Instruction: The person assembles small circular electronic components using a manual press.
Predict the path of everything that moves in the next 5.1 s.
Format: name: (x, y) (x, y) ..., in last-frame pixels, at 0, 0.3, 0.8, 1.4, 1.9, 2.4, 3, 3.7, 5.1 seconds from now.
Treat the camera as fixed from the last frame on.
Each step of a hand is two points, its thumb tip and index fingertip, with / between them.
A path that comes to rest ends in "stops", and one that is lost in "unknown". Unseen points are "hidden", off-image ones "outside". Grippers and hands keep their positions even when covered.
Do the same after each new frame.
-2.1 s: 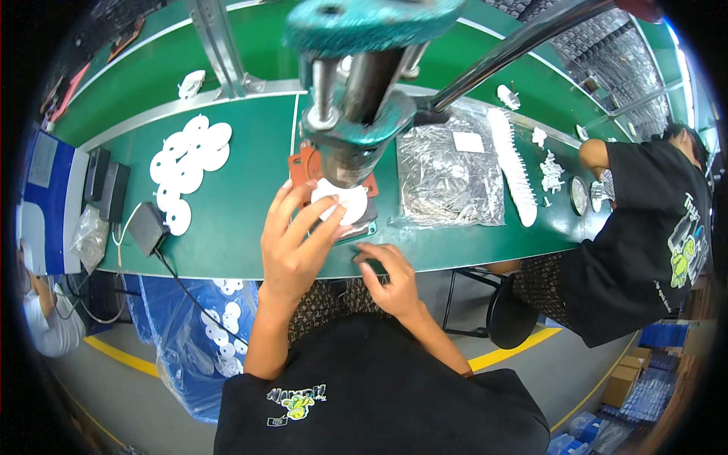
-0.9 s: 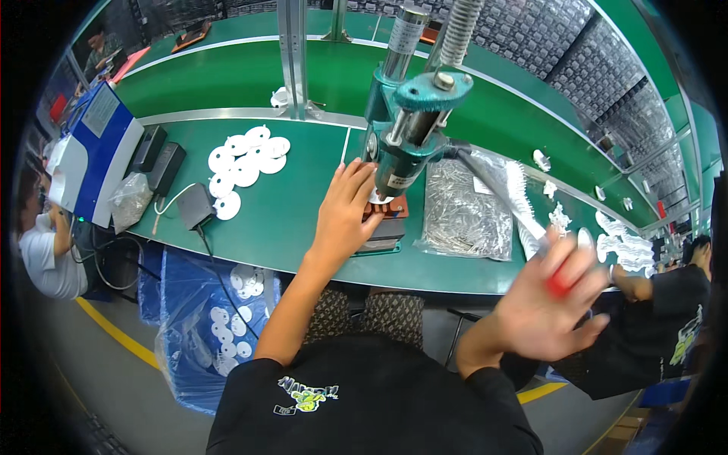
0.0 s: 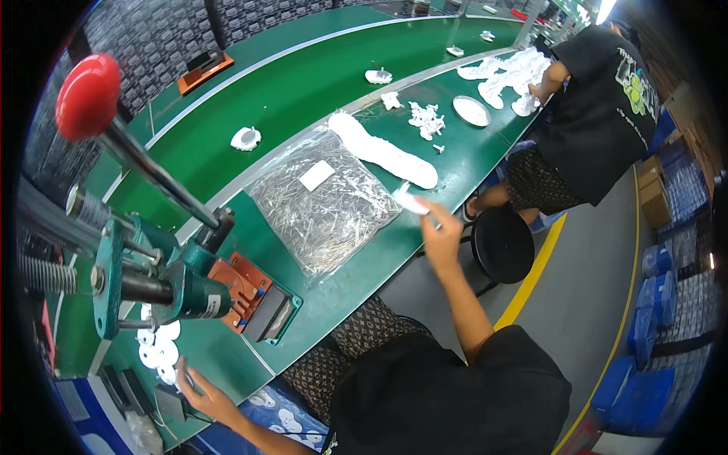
press lever with red knob: (134, 155) (134, 155) (134, 155) (134, 155) (134, 155) (134, 155) (134, 155) (134, 155) (196, 177)
white plastic disc: (411, 201) (432, 175) stops
white plastic disc: (163, 353) (163, 353) (162, 354) (203, 353) (249, 354) (294, 340) (306, 327) (308, 326) (231, 289)
thin metal pin: hidden hidden hidden hidden hidden (337, 265) (314, 323) (313, 326) hidden
left hand: (191, 369)/(182, 359) (178, 357)/(164, 348) (175, 358)/(163, 351) (210, 362)/(196, 355) (264, 366)/(244, 350) (316, 345)/(291, 343) (329, 335)/(307, 325) (331, 332)/(308, 325) (258, 290)/(222, 271)
right hand: (421, 216)/(415, 200) (446, 182)/(444, 168) (438, 191)/(435, 168) (404, 221)/(412, 205) (335, 248)/(332, 244) (343, 258)/(333, 255) (320, 322)/(314, 317) (320, 328)/(315, 324) (68, 78)/(75, 88)

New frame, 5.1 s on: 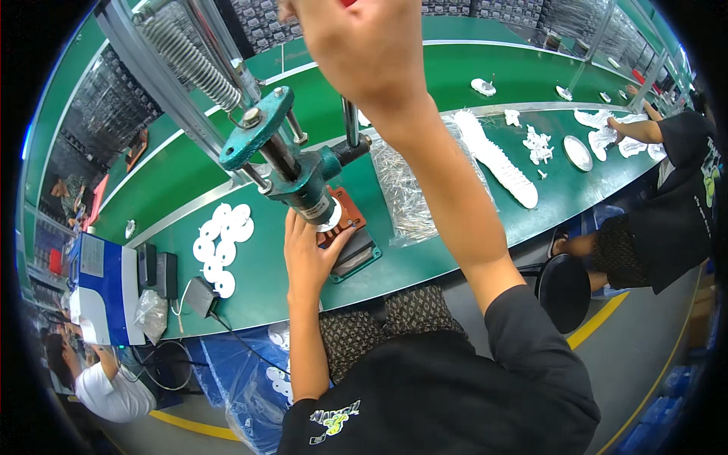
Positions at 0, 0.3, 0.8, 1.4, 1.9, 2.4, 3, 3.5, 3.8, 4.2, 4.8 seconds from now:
press lever with red knob: (349, 105) (431, 197) (353, 90) stops
white plastic disc: (326, 215) (334, 217) (333, 247) (400, 280) (529, 203) stops
white plastic disc: (225, 283) (225, 283) (225, 283) (225, 283) (219, 288) (234, 288) (282, 277) (316, 301) (389, 277) stops
thin metal pin: hidden hidden hidden hidden hidden hidden hidden hidden (437, 227) (425, 243) (401, 279)
left hand: (347, 230)/(323, 199) (344, 237)/(326, 211) (344, 260)/(327, 240) (375, 296)/(386, 286) (229, 285)/(216, 278) (216, 289)/(212, 282) (295, 284)/(270, 266) (325, 314)/(316, 288) (393, 297)/(393, 268) (403, 292)/(396, 259) (401, 292)/(394, 260)
right hand: outside (580, 262)/(497, 278) (411, 259)/(446, 179) (405, 292)/(413, 276) (523, 216)/(530, 201) (469, 235)/(475, 223) (434, 229)/(435, 223) (430, 227)/(432, 217) (437, 232)/(438, 224) (423, 248)/(422, 234) (406, 279)/(407, 274)

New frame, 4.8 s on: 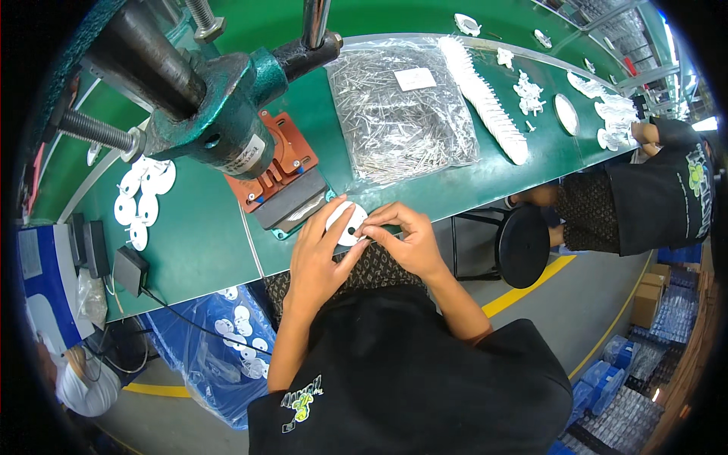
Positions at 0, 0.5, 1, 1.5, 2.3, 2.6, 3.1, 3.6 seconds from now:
press lever with red knob: (316, 11) (316, 11) (316, 11) (316, 11) outside hidden hidden hidden
white plastic disc: (347, 223) (343, 223) (265, 181) (268, 160) (270, 164) (320, 240) (523, 153) (521, 155)
left hand: (360, 244)/(352, 206) (352, 246)/(346, 215) (287, 209)/(270, 181) (298, 178)/(268, 141) (288, 181)/(263, 153) (328, 255)/(319, 231) (157, 183)/(145, 161) (155, 179)/(147, 166)
right hand: (367, 231)/(368, 224) (356, 253)/(353, 235) (371, 216)/(369, 206) unknown

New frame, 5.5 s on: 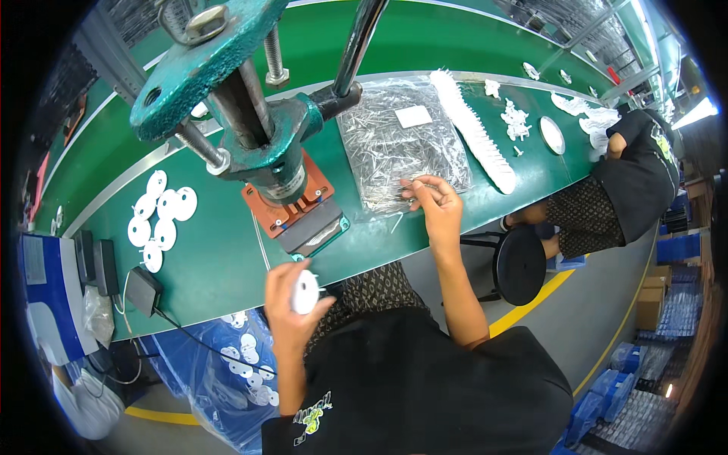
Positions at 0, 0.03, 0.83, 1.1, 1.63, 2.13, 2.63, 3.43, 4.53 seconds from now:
white plastic disc: (304, 292) (316, 291) (358, 274) (358, 277) (358, 276) (363, 268) (359, 267) (354, 260) (288, 187)
thin metal pin: (406, 189) (407, 190) (420, 236) (433, 246) (431, 276) (391, 266) (380, 270) hidden hidden
left hand: (327, 294)/(299, 263) (338, 293)/(312, 262) (369, 282)/(363, 252) (368, 284)/(362, 254) (370, 285)/(362, 253) (377, 283)/(368, 251) (374, 281)/(370, 249) (363, 285)/(355, 251) (303, 207)/(273, 170)
right hand: (415, 183)/(412, 179) (416, 183)/(413, 180) (416, 243)/(413, 261) (429, 248)/(427, 263) (437, 267)/(434, 263) (398, 266)/(390, 261) (385, 271)/(382, 262) (375, 277)/(367, 254) (391, 26)/outside

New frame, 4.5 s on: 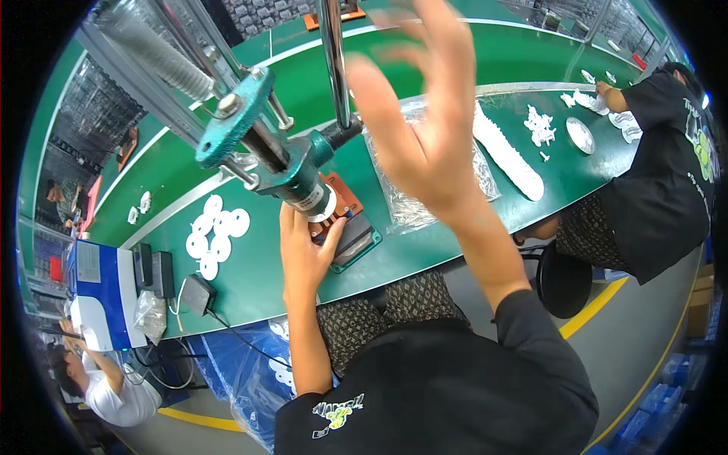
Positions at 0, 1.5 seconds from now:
white plastic disc: (322, 205) (467, 240)
left hand: (341, 224)/(314, 193) (398, 291)/(401, 268)
right hand: (356, 76)/(387, 7) (460, 255)/(482, 228)

